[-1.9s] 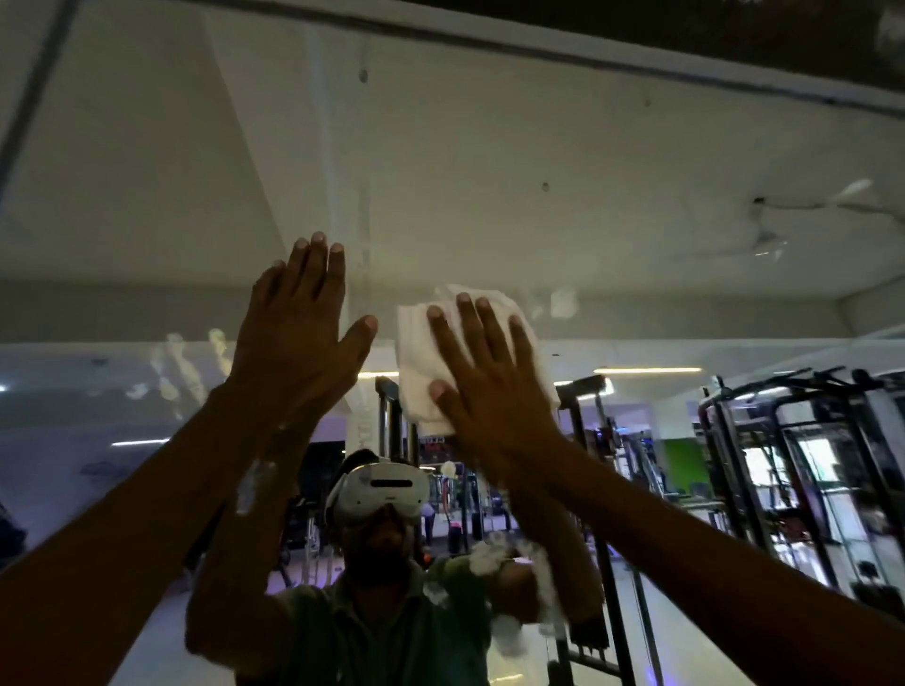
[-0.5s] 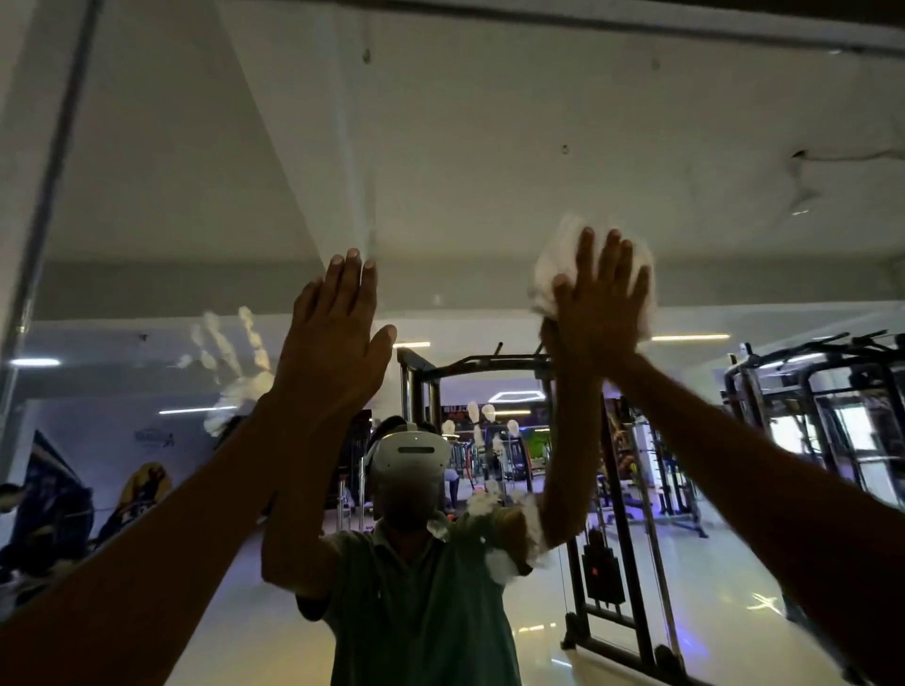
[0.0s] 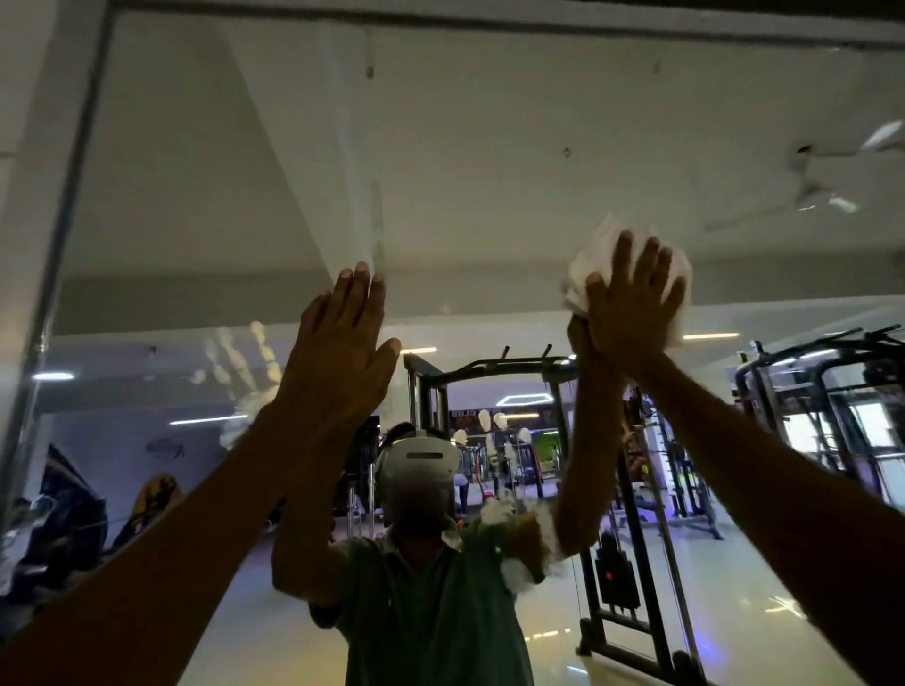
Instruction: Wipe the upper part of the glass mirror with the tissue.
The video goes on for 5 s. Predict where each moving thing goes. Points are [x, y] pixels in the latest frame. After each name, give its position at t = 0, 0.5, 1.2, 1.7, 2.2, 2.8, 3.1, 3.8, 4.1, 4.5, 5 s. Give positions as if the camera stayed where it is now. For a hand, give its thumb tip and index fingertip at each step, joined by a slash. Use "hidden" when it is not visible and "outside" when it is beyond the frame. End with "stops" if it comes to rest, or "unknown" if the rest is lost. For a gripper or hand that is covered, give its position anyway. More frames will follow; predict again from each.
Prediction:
white tissue: [628, 280] [607, 234] [524, 165] [475, 158] [470, 288] [584, 374] [454, 535] [580, 436] [452, 530] [621, 491] [647, 481]
left hand: [391, 338]/[375, 281] [393, 339]/[374, 286] [318, 237]/[281, 182] [277, 270]/[251, 204] [257, 324]/[226, 291] [351, 377]/[341, 324] [373, 402]/[357, 342] [363, 410]/[354, 347] [380, 413]/[356, 349] [405, 444]/[386, 375] [404, 451]/[384, 379]
right hand: [594, 264]/[632, 238] [573, 230]/[606, 197] [490, 159]/[526, 134] [447, 159]/[472, 117] [438, 296]/[453, 241] [559, 364]/[588, 322] [417, 574]/[422, 493] [537, 440]/[565, 382] [406, 554]/[437, 478] [583, 475]/[633, 438] [616, 460]/[666, 431]

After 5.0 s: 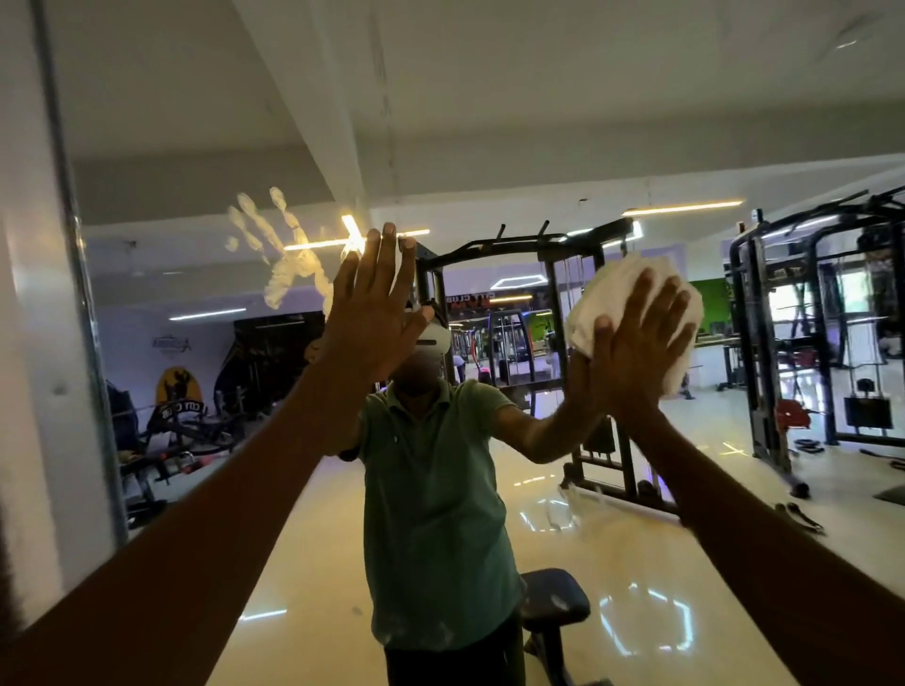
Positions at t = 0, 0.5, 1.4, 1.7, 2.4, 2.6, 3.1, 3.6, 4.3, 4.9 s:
white tissue: [635, 322] [614, 333] [468, 335] [619, 250] [507, 329] [535, 374] [555, 430] [544, 388] [354, 309] [356, 396]
left hand: [426, 307]/[403, 243] [423, 311]/[404, 243] [409, 302]/[401, 246] [422, 310]/[404, 246] [430, 321]/[406, 247] [419, 318]/[400, 249] [483, 371]/[433, 293] [433, 351]/[423, 298] [235, 343]/[201, 288] [242, 346]/[212, 289]
right hand: [611, 305]/[656, 280] [581, 333]/[620, 292] [439, 367]/[441, 300] [579, 246]/[626, 205] [461, 348]/[484, 288] [497, 403]/[506, 340] [510, 459]/[530, 397] [494, 402]/[536, 351] [326, 345]/[320, 278] [329, 426]/[315, 363]

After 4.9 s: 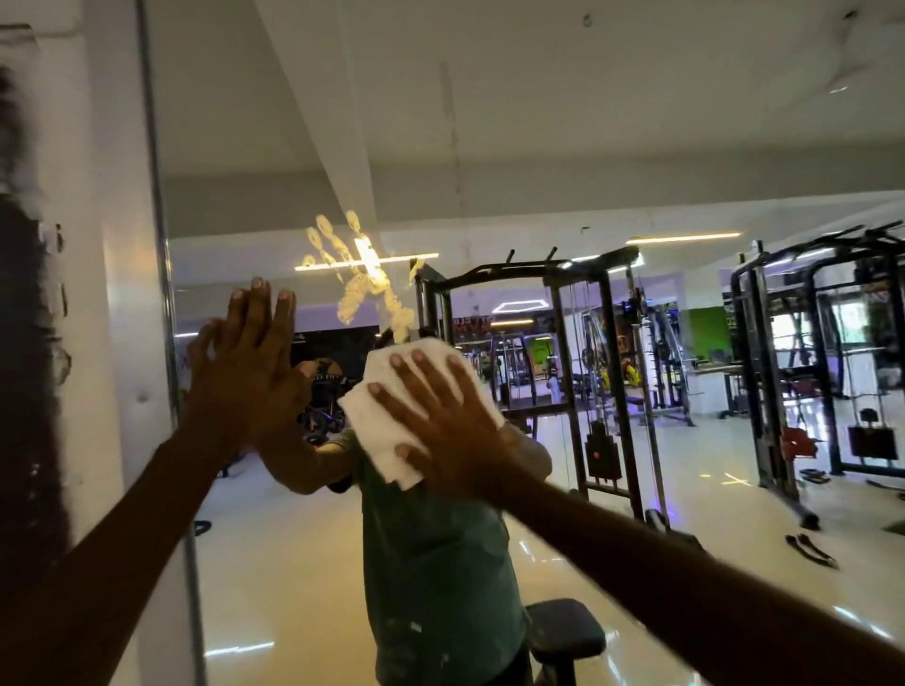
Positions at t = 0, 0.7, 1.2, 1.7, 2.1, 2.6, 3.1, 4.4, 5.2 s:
white tissue: [420, 410] [454, 221] [402, 256] [351, 176] [371, 9] outside [387, 60] [389, 187] [319, 367]
left hand: [316, 359]/[284, 305] [259, 291]/[240, 242] [258, 273]/[227, 220] [240, 116]/[212, 76] [244, 129]/[202, 65] [244, 134]/[204, 72] [244, 145]/[197, 79] [209, 307]/[187, 252] [221, 320]/[191, 266]
right hand: [393, 440]/[383, 377] [420, 232]/[430, 174] [376, 280]/[371, 217] [326, 200]/[318, 134] [326, 18]/outside outside [356, 80]/[358, 16] [347, 200]/[367, 138] [297, 396]/[281, 330]

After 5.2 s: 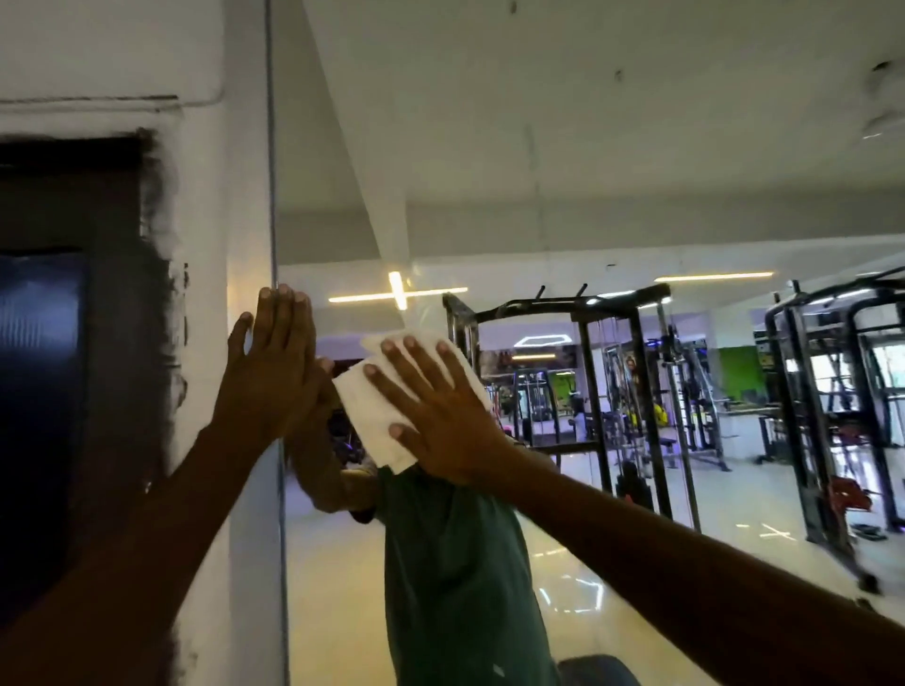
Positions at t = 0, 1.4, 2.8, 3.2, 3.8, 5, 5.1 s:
white tissue: [410, 400] [459, 249] [446, 331] [454, 336] [354, 308] [387, 139] [318, 135]
left hand: [326, 353]/[299, 303] [324, 379]/[297, 331] [343, 334]/[343, 330] [459, 337]/[435, 308] [411, 289]/[353, 261] [431, 149]/[417, 107] [365, 141]/[346, 107]
right hand: [388, 427]/[378, 363] [427, 268]/[447, 212] [404, 365]/[437, 293] [444, 363]/[456, 287] [468, 281]/[477, 225] [466, 282]/[497, 218] [465, 282]/[497, 218]

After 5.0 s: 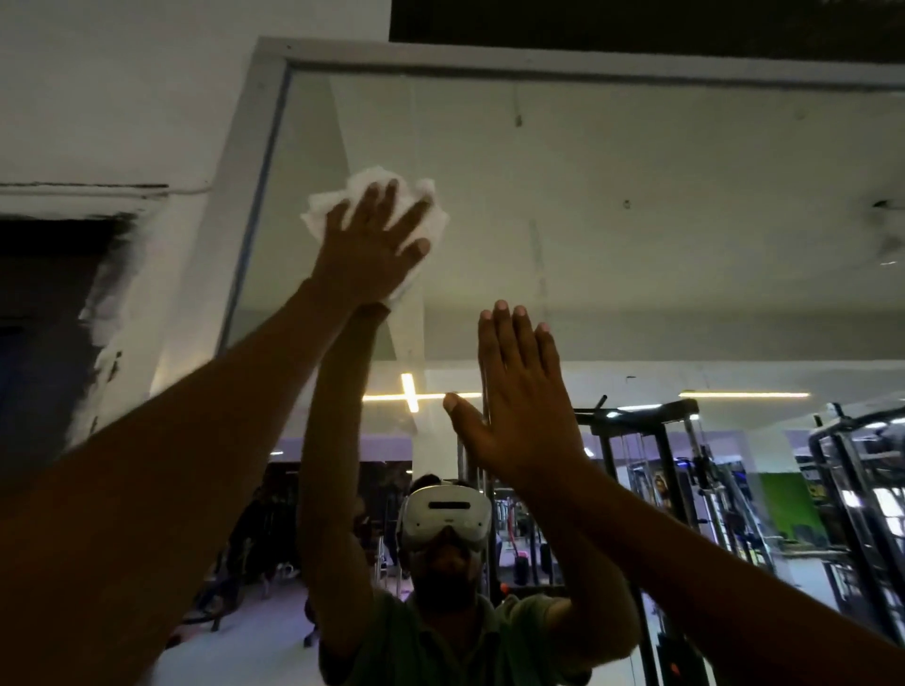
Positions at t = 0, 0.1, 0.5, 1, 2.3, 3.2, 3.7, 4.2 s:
white tissue: [376, 229] [306, 225] [326, 256] [274, 325] [367, 460] [494, 305] [417, 308] [394, 363]
left hand: [423, 240]/[413, 201] [356, 232]/[340, 199] [378, 272]/[363, 225] [338, 329]/[301, 285] [438, 502]/[407, 426] [553, 325]/[533, 273] [480, 325]/[456, 274] [472, 383]/[433, 321]
right hand: [450, 389]/[494, 315] [450, 389]/[493, 315] [450, 391]/[493, 313] [460, 410]/[498, 334] [475, 432]/[514, 355] [560, 455]/[602, 382] stops

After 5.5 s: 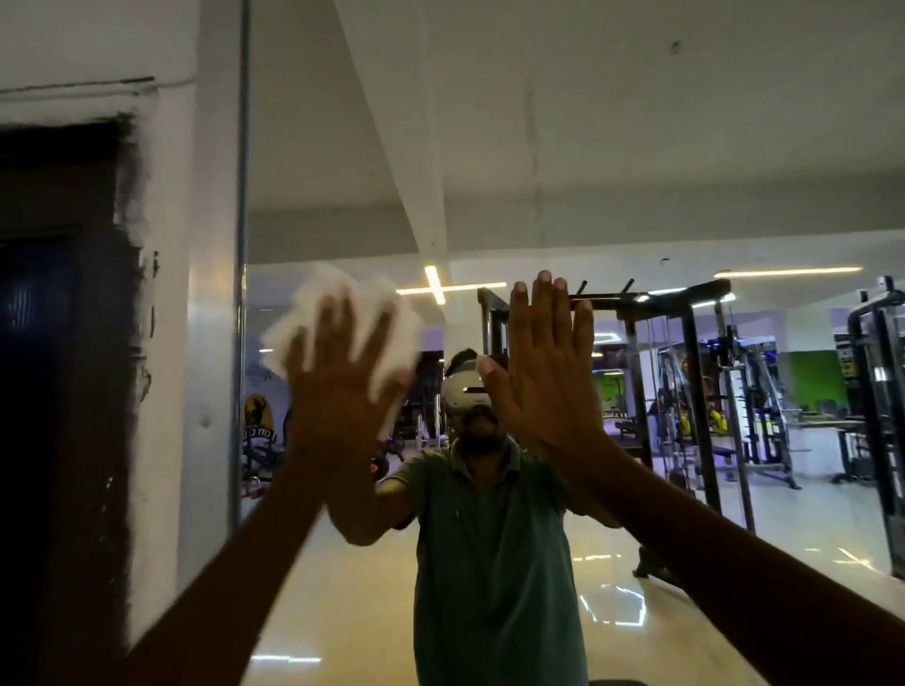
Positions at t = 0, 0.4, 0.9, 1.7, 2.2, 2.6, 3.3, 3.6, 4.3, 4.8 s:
white tissue: [342, 339] [311, 399] [291, 400] [334, 369] [449, 279] [575, 300] [591, 285] [527, 334] [633, 368] [550, 397]
left hand: [398, 368]/[376, 312] [374, 437]/[349, 377] [343, 418]/[314, 367] [386, 377]/[350, 327] [497, 311]/[480, 253] [643, 333]/[617, 269] [646, 326]/[631, 262] [593, 332]/[552, 279] [688, 419]/[693, 352] [583, 453]/[606, 389]
right hand: [482, 353]/[525, 287] [429, 392]/[477, 318] [429, 394]/[476, 316] [561, 461]/[615, 390] [583, 482]/[634, 407] [611, 508]/[659, 432] [611, 509]/[656, 434] [609, 509]/[657, 434] [624, 546]/[677, 475] [622, 547]/[678, 476]

